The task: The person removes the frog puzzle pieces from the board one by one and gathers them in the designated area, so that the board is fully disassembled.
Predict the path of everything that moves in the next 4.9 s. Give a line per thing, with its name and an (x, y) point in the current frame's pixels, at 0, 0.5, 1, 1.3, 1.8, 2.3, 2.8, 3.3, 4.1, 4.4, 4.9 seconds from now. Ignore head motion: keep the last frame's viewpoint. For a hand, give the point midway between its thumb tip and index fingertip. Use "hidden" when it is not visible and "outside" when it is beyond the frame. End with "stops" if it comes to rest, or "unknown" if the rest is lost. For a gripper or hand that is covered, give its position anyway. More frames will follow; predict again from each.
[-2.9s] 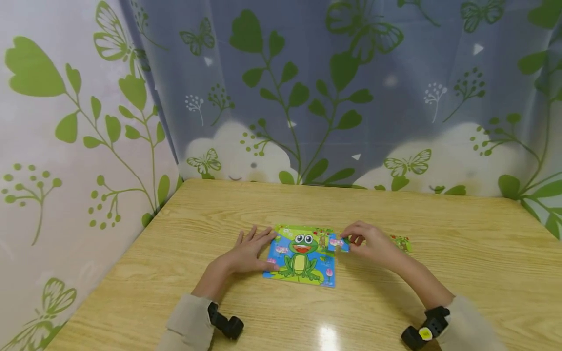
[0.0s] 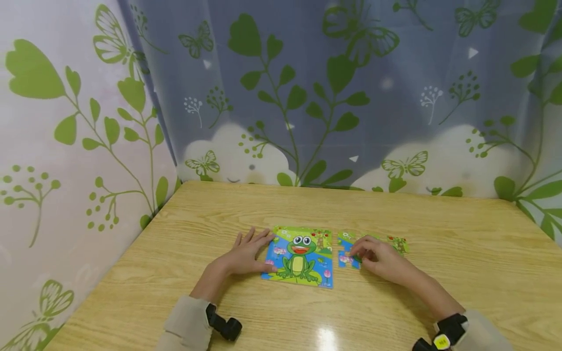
frog mouth puzzle piece: (299, 254) (299, 254) (299, 254) (301, 253) (300, 252) (305, 247) (338, 246) (364, 256) (375, 264) stops
right hand: (352, 253) (318, 247) (300, 250) (299, 249) (299, 249) (307, 246) (338, 245) (363, 254) (373, 262) stops

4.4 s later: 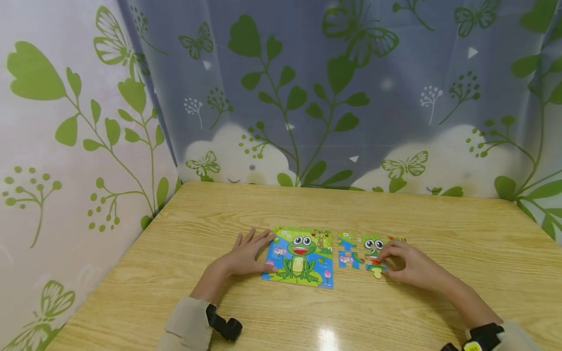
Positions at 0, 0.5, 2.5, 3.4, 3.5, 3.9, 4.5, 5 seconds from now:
green and blue pond puzzle piece: (322, 257) (322, 257) (322, 255) (323, 255) (323, 255) (323, 255) (333, 251) (377, 251)
right hand: (374, 263) (373, 262) (317, 254) (317, 253) (317, 253) (316, 253) (327, 250) (372, 250)

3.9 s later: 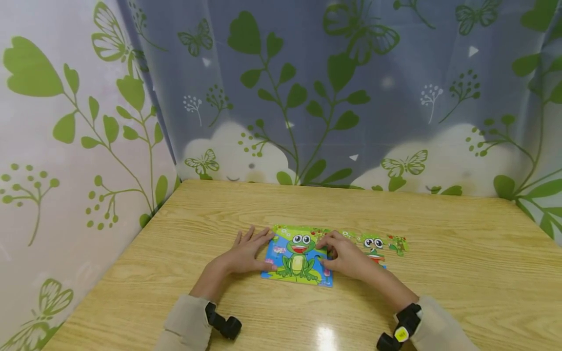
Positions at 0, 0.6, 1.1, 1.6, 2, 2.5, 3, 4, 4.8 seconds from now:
green and blue pond puzzle piece: (322, 253) (332, 250) (376, 250) (400, 259) (403, 265) stops
right hand: (316, 251) (327, 248) (372, 249) (395, 257) (397, 263) (397, 266) (397, 265) (382, 257) (296, 252)

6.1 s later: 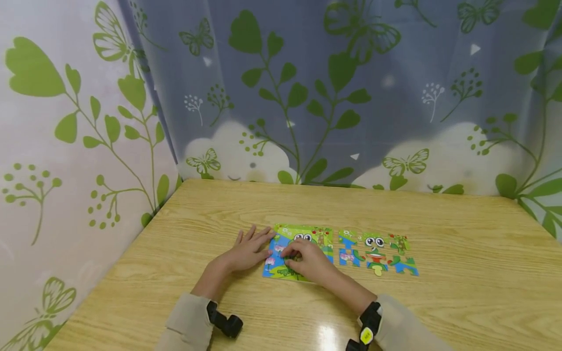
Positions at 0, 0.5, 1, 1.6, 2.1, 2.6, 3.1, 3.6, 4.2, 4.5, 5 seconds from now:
corner puzzle piece with lotus bud: (275, 267) (275, 267) (276, 266) (277, 264) (296, 263) (332, 269) (351, 281) stops
right hand: (283, 256) (283, 256) (283, 255) (284, 254) (299, 254) (333, 261) (350, 272) stops

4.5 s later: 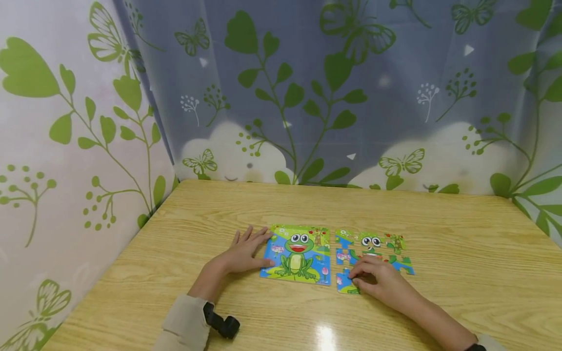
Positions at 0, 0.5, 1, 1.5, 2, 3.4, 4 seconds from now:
frog belly and legs puzzle piece: (295, 270) (295, 270) (295, 270) (295, 270) (295, 270) (301, 262) (344, 262)
right hand: (347, 275) (347, 275) (344, 272) (306, 260) (300, 262) (308, 254) (347, 256)

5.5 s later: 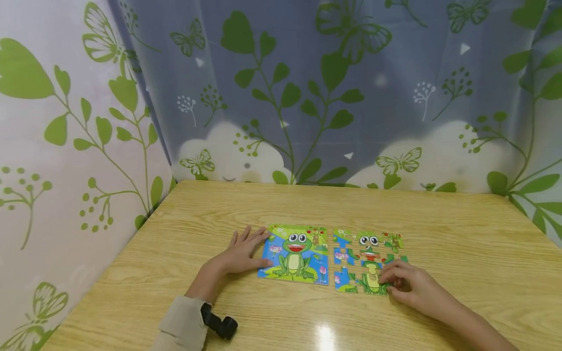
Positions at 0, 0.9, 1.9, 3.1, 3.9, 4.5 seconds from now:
corner puzzle piece with lily pad edge: (317, 273) (317, 273) (318, 272) (319, 271) (341, 265) (383, 271)
right hand: (377, 281) (357, 271) (312, 267) (312, 266) (340, 264) (378, 269)

